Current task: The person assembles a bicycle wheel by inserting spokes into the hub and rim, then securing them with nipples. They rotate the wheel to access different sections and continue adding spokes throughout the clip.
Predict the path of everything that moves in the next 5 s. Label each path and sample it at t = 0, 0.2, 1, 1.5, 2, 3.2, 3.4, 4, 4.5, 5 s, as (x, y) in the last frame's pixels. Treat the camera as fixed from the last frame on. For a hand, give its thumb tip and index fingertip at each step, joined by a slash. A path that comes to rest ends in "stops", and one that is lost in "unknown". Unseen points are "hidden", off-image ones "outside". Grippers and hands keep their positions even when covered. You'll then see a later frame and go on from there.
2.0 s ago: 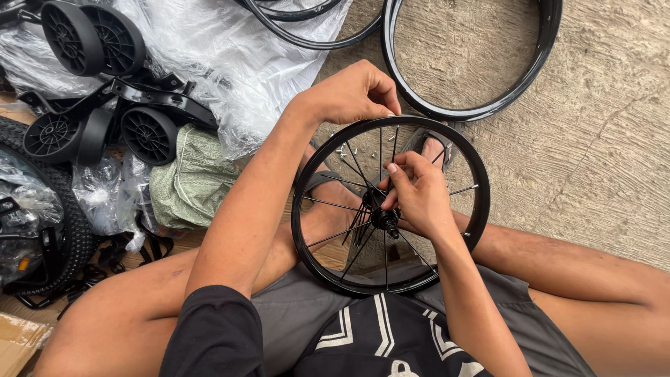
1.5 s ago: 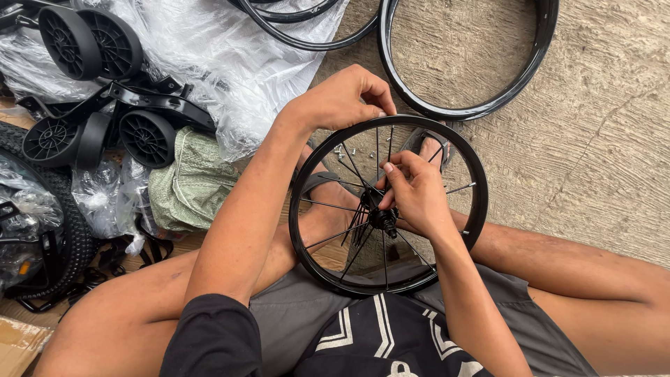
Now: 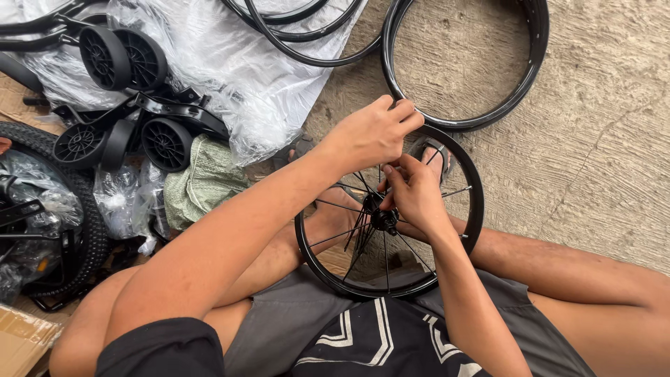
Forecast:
small black spoked bicycle wheel: (387, 209) (388, 211) (383, 212) (374, 217) (377, 221) (385, 227) (397, 233) (392, 229) stops
left hand: (389, 142)/(385, 135) (391, 149)/(388, 135) (379, 132)/(388, 119) (374, 140)/(378, 122) (378, 140)/(382, 124) (395, 146)/(390, 135) (415, 154)/(410, 143) (389, 148)/(395, 133) (389, 173)/(382, 149) (405, 134)/(407, 132)
right hand: (384, 169)/(381, 169) (387, 170)/(383, 169) (379, 171)/(381, 159) (389, 223)/(387, 214) (393, 226)/(391, 218) (385, 230)/(383, 222) (400, 221)/(393, 209) (403, 162)/(405, 155) (409, 133)/(399, 127) (404, 137)/(396, 131)

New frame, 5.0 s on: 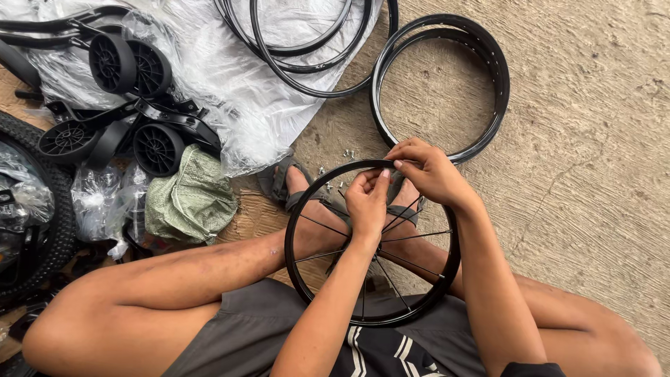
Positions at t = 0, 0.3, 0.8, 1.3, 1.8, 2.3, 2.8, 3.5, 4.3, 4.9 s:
left hand: (390, 159)/(391, 158) (389, 154)/(391, 156) (386, 157)/(393, 158) (389, 158)/(387, 161) (390, 161)/(386, 163) (389, 160)/(382, 161) (388, 163)/(386, 164) (393, 159)/(383, 162) (410, 170)/(419, 179) (408, 170)/(405, 172)
right hand: (389, 161)/(381, 156) (390, 161)/(380, 155) (391, 160)/(383, 156) (392, 159)/(382, 154) (391, 161)/(384, 159) (390, 161)/(382, 156) (393, 161)/(386, 159) (392, 159)/(384, 155) (421, 175)/(415, 168) (414, 168)/(409, 164)

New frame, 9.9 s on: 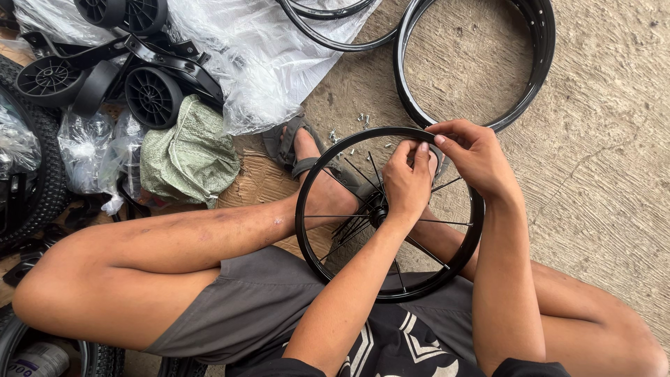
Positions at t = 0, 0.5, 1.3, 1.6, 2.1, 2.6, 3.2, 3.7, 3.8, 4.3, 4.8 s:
left hand: (425, 144)/(426, 149) (425, 142)/(423, 146) (425, 144)/(428, 155) (424, 143)/(427, 153) (424, 144)/(427, 152) (399, 152)/(402, 148) (392, 202)/(378, 201) (392, 177)/(386, 181) (390, 172)/(389, 180) (383, 166)/(387, 160) (396, 173)/(394, 152)
right hand: (435, 139)/(430, 131) (434, 138)/(428, 128) (434, 138)/(428, 130) (433, 136)/(426, 128) (432, 136)/(425, 128) (436, 138)/(429, 130) (438, 139)/(433, 132) (433, 140)/(427, 130) (429, 144)/(422, 129) (451, 156)/(446, 138) (462, 166)/(453, 149)

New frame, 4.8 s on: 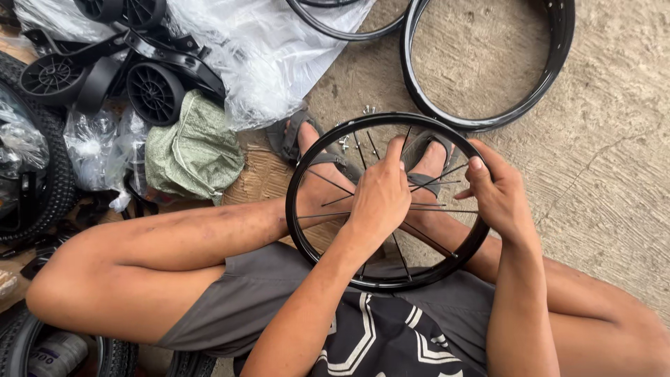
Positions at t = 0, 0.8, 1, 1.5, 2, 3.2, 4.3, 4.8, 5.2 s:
left hand: (402, 166)/(400, 144) (405, 157)/(404, 156) (405, 161)/(408, 145) (424, 140)/(423, 130) (436, 127)/(435, 132) (431, 134)/(433, 124) (394, 224)/(404, 187) (397, 222)/(398, 202) (402, 213)/(401, 201)
right hand: (471, 158)/(463, 141) (463, 143)/(453, 127) (450, 136)/(451, 120) (427, 123)/(420, 106) (431, 118)/(422, 106) (434, 120)/(431, 110) (452, 132)/(448, 115) (451, 136)/(444, 119) (451, 128)/(446, 114)

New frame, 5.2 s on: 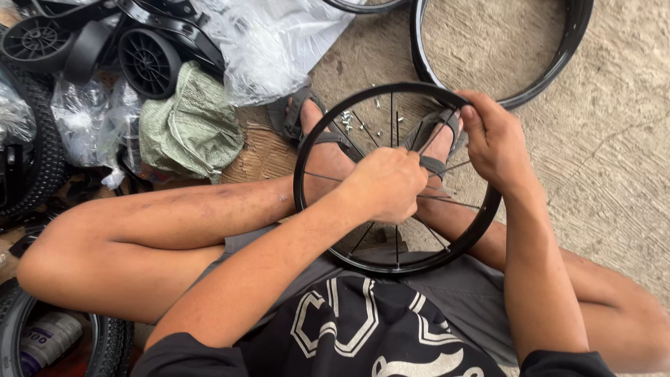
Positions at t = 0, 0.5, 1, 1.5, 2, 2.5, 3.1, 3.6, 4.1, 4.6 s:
small black spoked bicycle wheel: (397, 180) (394, 184) (400, 190) (399, 192) (396, 192) (389, 187) (373, 181) (381, 184) (383, 185) (390, 187)
left hand: (407, 195)/(406, 183) (404, 196)/(403, 182) (413, 211)/(415, 190) (413, 210)/(417, 190) (409, 211)/(414, 191) (403, 210)/(403, 188) (396, 201)/(384, 180) (392, 173)/(401, 161) (394, 175)/(404, 159) (421, 129)/(425, 124)
right hand: (463, 106)/(457, 92) (457, 112)/(452, 100) (418, 108)/(410, 88) (411, 111)/(402, 100) (406, 111)/(400, 106) (462, 91)/(449, 87) (429, 107)/(428, 86) (447, 118)/(445, 100) (450, 120)/(450, 101) (463, 130)/(463, 111)

